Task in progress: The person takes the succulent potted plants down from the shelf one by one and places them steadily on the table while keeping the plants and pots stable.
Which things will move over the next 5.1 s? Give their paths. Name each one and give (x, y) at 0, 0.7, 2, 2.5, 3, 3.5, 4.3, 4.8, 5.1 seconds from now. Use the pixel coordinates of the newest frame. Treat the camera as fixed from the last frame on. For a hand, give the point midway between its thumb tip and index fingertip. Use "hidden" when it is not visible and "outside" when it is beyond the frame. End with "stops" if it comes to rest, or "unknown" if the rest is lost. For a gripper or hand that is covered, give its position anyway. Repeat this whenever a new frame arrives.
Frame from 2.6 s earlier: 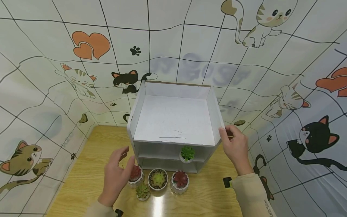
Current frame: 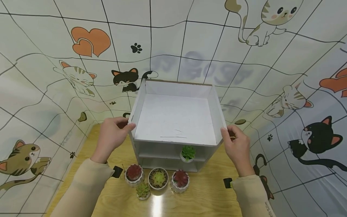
right hand: (225, 130) (222, 140) (209, 157) (201, 159) (197, 158) (194, 157) (190, 155) stops

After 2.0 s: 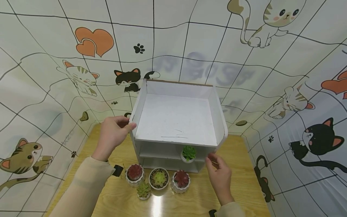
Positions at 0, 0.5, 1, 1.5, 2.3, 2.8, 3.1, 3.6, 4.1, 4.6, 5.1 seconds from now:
bright green succulent in a small white pot: (189, 154) (189, 154) (189, 154) (189, 154) (189, 154) (189, 154) (189, 154) (191, 156) (189, 160) (188, 163) (187, 168)
right hand: (210, 157) (202, 159) (198, 159) (195, 157) (191, 156) (191, 155) (191, 155) (192, 158) (191, 161) (188, 165) (187, 169)

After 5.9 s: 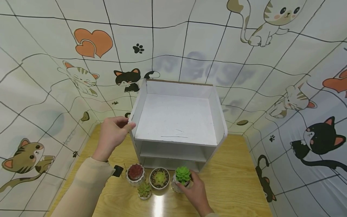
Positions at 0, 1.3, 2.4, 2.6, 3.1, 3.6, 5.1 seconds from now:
bright green succulent in a small white pot: (183, 176) (177, 187) (172, 193) (172, 195) (169, 197) (169, 197) hidden
right hand: (183, 177) (177, 189) (173, 195) (173, 196) (170, 197) (171, 198) unknown

